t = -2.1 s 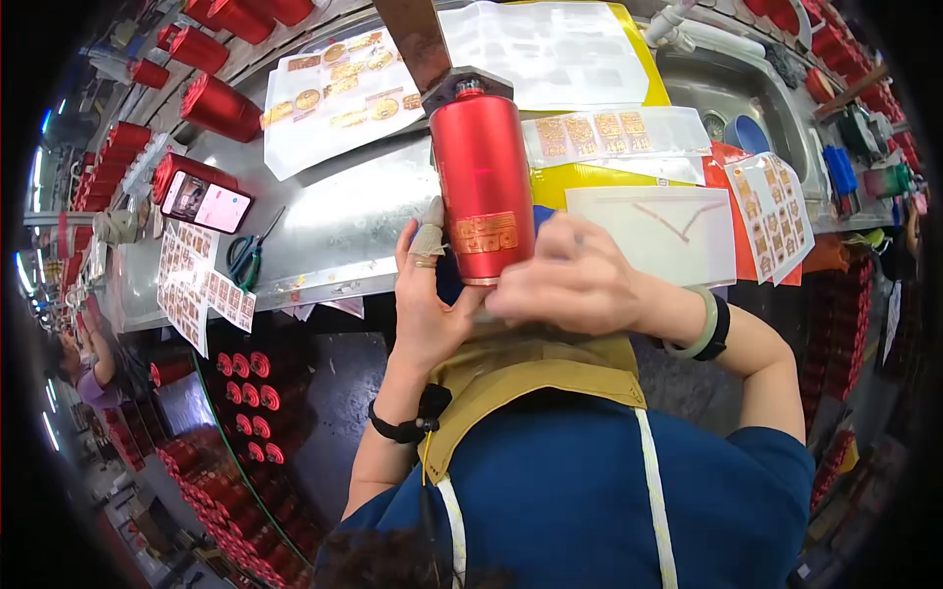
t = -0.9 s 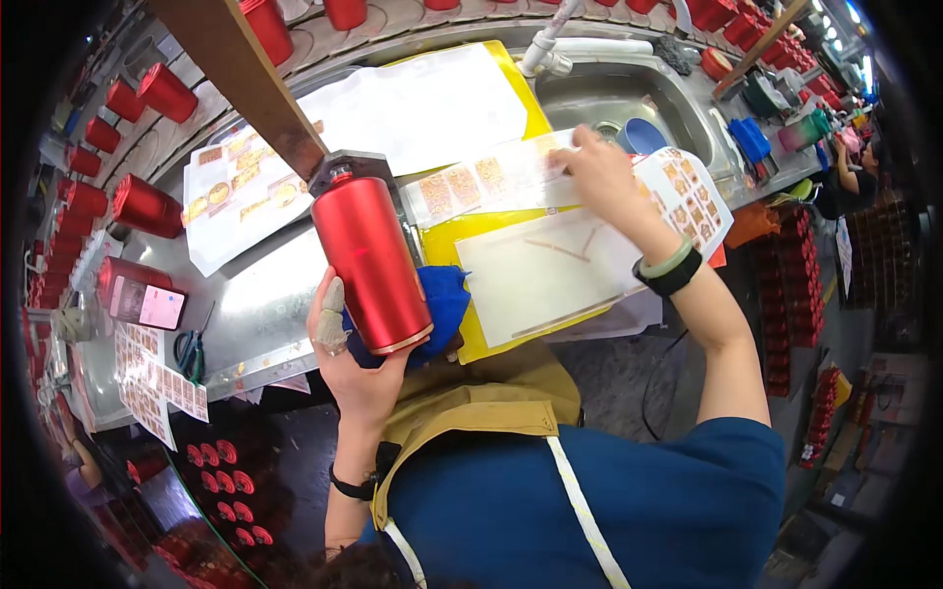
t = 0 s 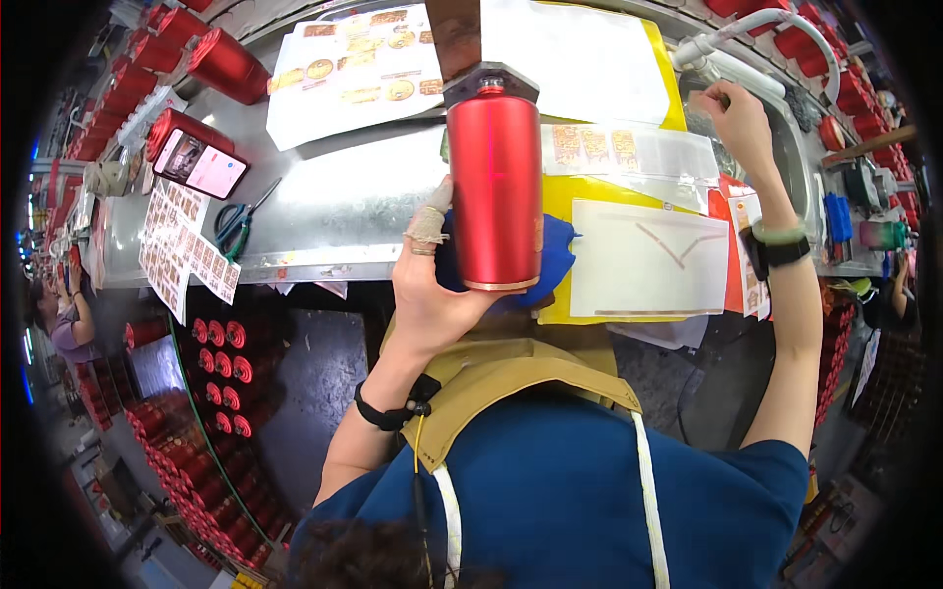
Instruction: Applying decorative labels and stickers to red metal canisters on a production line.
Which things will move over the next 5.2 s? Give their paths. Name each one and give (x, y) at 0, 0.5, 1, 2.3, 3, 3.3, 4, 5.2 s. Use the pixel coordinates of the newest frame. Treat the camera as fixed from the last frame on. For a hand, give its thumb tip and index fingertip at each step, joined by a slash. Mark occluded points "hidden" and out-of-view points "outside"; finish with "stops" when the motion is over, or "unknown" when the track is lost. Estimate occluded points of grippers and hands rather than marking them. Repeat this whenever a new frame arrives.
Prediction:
red metal bottle: (495, 188) (497, 196) (507, 186) (517, 190) (497, 194) stops
dark scraper card: hidden (570, 156) hidden hidden (566, 140) stops
gold square-seal decal: (698, 103) (501, 174) (509, 151) (522, 155) (498, 162) (500, 159) (502, 170) (500, 162)
left hand: (524, 277)/(460, 183) (513, 222)/(451, 137) (511, 184)/(472, 136) (484, 160)/(464, 132) (512, 194)/(465, 133) (515, 185)/(471, 134) (508, 192)/(471, 140) (508, 190)/(476, 142)
right hand: (703, 103)/(710, 100) (519, 168)/(529, 158) (540, 134)/(549, 141) (567, 122)/(566, 144) (499, 143)/(536, 140) (498, 144)/(538, 135) stops

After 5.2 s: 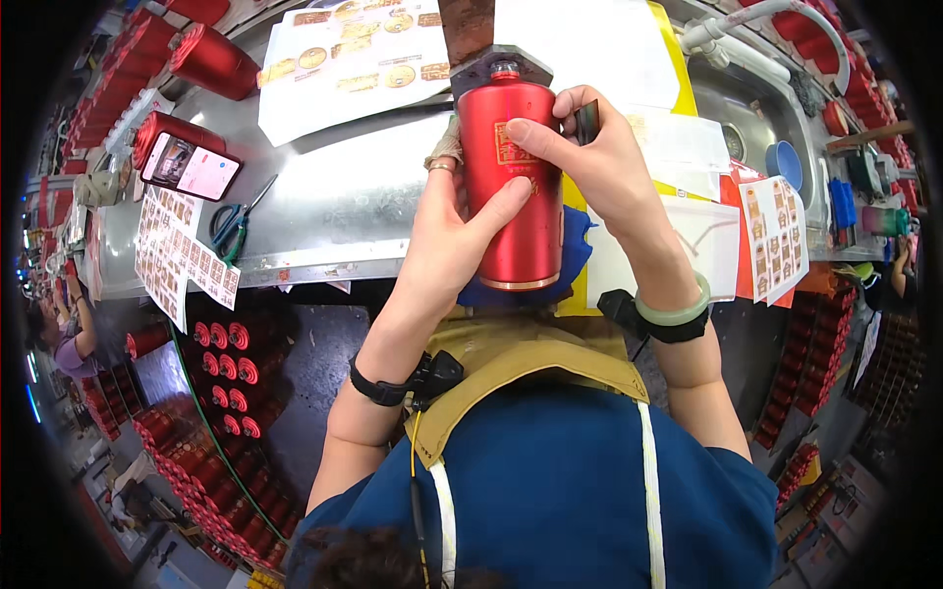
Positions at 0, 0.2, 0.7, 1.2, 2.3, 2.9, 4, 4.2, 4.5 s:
dark scraper card: (586, 122) (588, 122) (587, 123) (551, 255) (547, 254) (546, 256) (586, 137) stops
left hand: (526, 180)/(486, 128) (501, 161)/(486, 121) (519, 179)/(484, 123) (503, 175)/(479, 125) (496, 177)/(467, 121) (478, 169)/(445, 123) (525, 187)/(480, 126) (523, 187)/(478, 126) (502, 169)/(471, 120)
right hand: (513, 130)/(549, 118) (515, 124)/(548, 120) (529, 123)/(553, 116) (556, 231)/(548, 198) (547, 232)/(544, 201) (547, 230)/(542, 198) (524, 141)/(549, 139) (523, 141)/(548, 141) (528, 131)/(546, 139)

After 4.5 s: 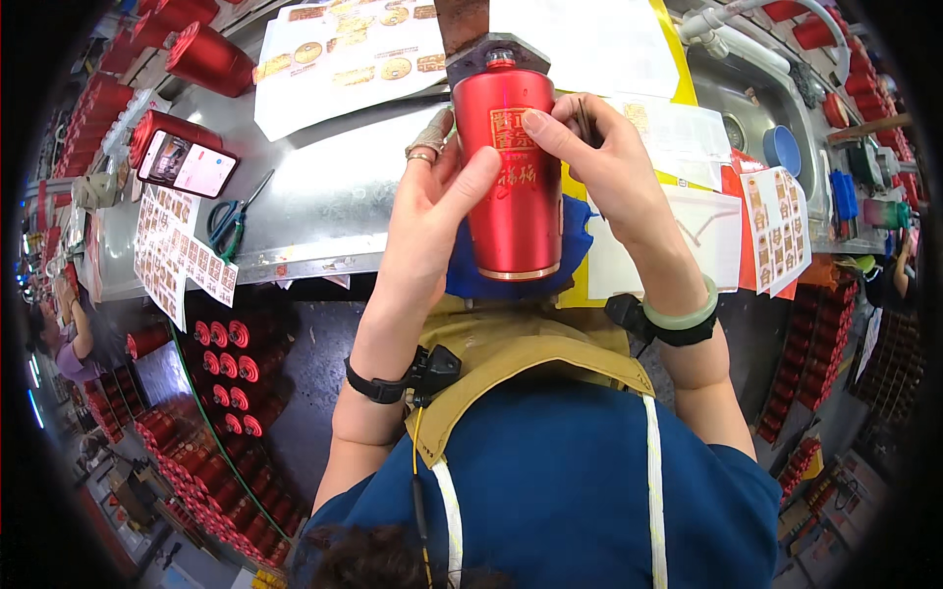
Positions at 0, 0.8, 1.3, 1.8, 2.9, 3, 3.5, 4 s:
red metal bottle: (508, 172) (513, 173) (513, 173) (513, 173) (513, 173) (513, 173) (502, 174) (370, 395)
dark scraper card: (584, 121) (514, 92) (463, 76) (506, 99) hidden hidden hidden hidden
left hand: (500, 157)/(469, 110) (418, 128)/(433, 111) (352, 127)/(410, 129) (366, 113)/(413, 111) (341, 125)/(418, 107) (342, 123)/(420, 104) (483, 78)/(488, 71) (299, 280)/(323, 256)
right hand: (526, 119)/(545, 128) (555, 249)/(520, 239) (495, 101)/(477, 75) (540, 117)/(521, 94) (496, 131)/(474, 118) (524, 29)/(499, 15) (508, 274)/(560, 141) (481, 376)/(450, 231)

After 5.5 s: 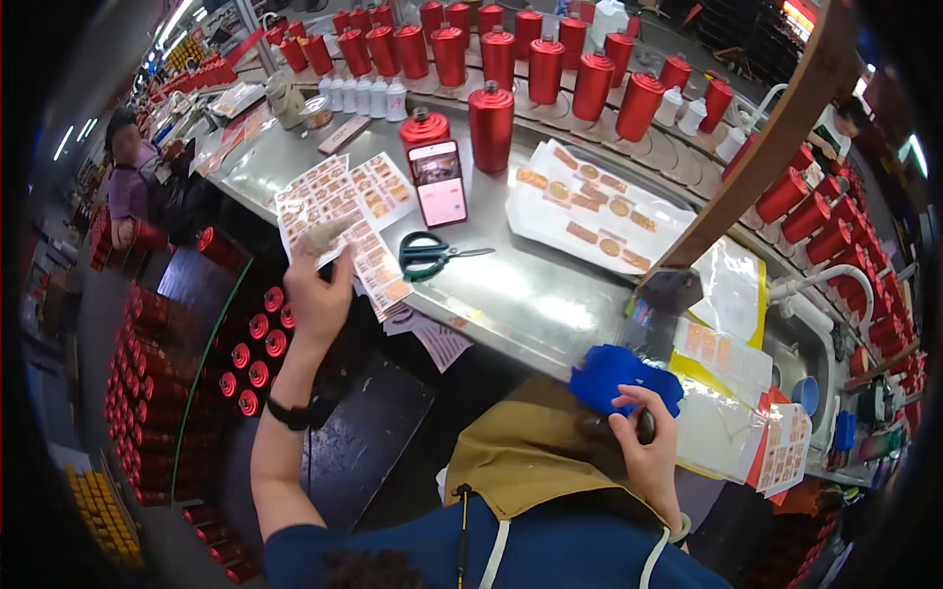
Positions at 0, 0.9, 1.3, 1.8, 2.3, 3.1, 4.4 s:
red metal bottle: (491, 128) (497, 125) (563, 109) (655, 298) (661, 341) (596, 245) (513, 70)
dark scraper card: (644, 427) (711, 391) (734, 376) hidden hidden (778, 354) hidden
left hand: (350, 255)/(342, 228) (518, 117)/(479, 92) (587, 109)/(543, 70) (655, 223)/(658, 234) (700, 328)/(646, 289) (592, 221)/(584, 216) (522, 73)/(490, 54)
right hand: (613, 420)/(621, 393) (688, 382)/(696, 361) (710, 369)/(716, 359) (634, 395)/(690, 316) (626, 415)/(697, 331) (750, 348)/(760, 312) (782, 210)/(796, 196)

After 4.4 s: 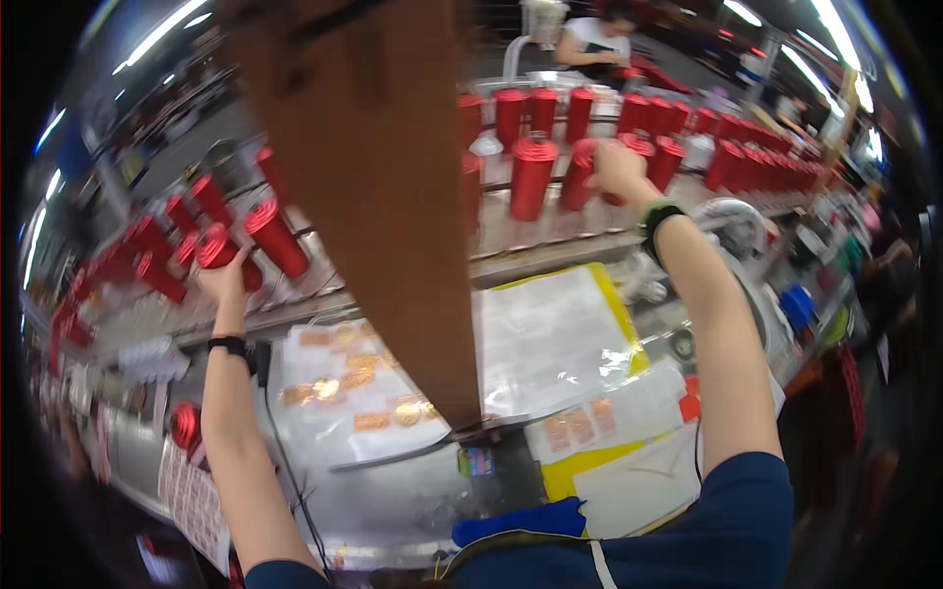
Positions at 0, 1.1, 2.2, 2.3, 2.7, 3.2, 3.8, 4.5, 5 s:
red metal bottle: (625, 166) (568, 559) (529, 537) (519, 533) (516, 511) (515, 499) (508, 499) (507, 502) (515, 501)
dark scraper card: hidden hidden (570, 537) (563, 531) (558, 505) (590, 486) hidden hidden (658, 445)
gold two-character decal: hidden hidden hidden hidden hidden hidden (712, 368) (670, 410) (596, 469)
left hand: (239, 252)/(204, 251) (347, 532)/(318, 471) (500, 524)/(487, 491) (501, 519)/(480, 484) (505, 491)/(485, 459) (536, 505)/(480, 458) (524, 505)/(466, 460) (524, 508)/(469, 461) (543, 514)/(480, 456)
right hand: (584, 181)/(592, 153) (608, 581)/(621, 530) (539, 555)/(553, 477) (532, 551)/(541, 476) (524, 516)/(530, 453) (563, 491)/(557, 464) (704, 377)/(704, 354) (664, 341)/(671, 331) (611, 459)/(615, 448)

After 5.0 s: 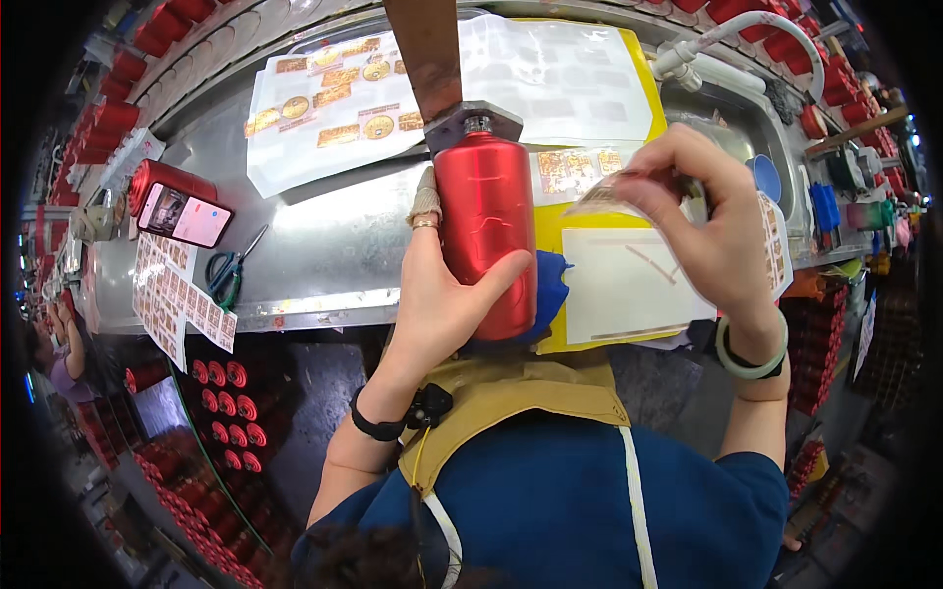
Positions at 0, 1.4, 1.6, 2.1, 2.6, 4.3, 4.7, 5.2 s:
dark scraper card: (688, 188) (552, 161) (550, 163) (551, 162) (551, 166) (565, 189) (562, 191) (557, 169)
gold two-character decal: (601, 196) (489, 210) (489, 211) (490, 210) (488, 214) stops
left hand: (519, 262)/(455, 170) (504, 236)/(461, 178) (508, 241)/(457, 175) (506, 235)/(456, 174) (505, 240)/(458, 178) (451, 182)/(438, 149) (471, 182)/(448, 144) (453, 179)/(449, 143)
right hand: (623, 185)/(632, 173) (491, 163)/(500, 164) (491, 163)/(500, 167) (494, 163)/(500, 161) (493, 168)/(498, 165) (508, 181)/(510, 150) (499, 195)/(511, 148) (516, 173)/(522, 139)

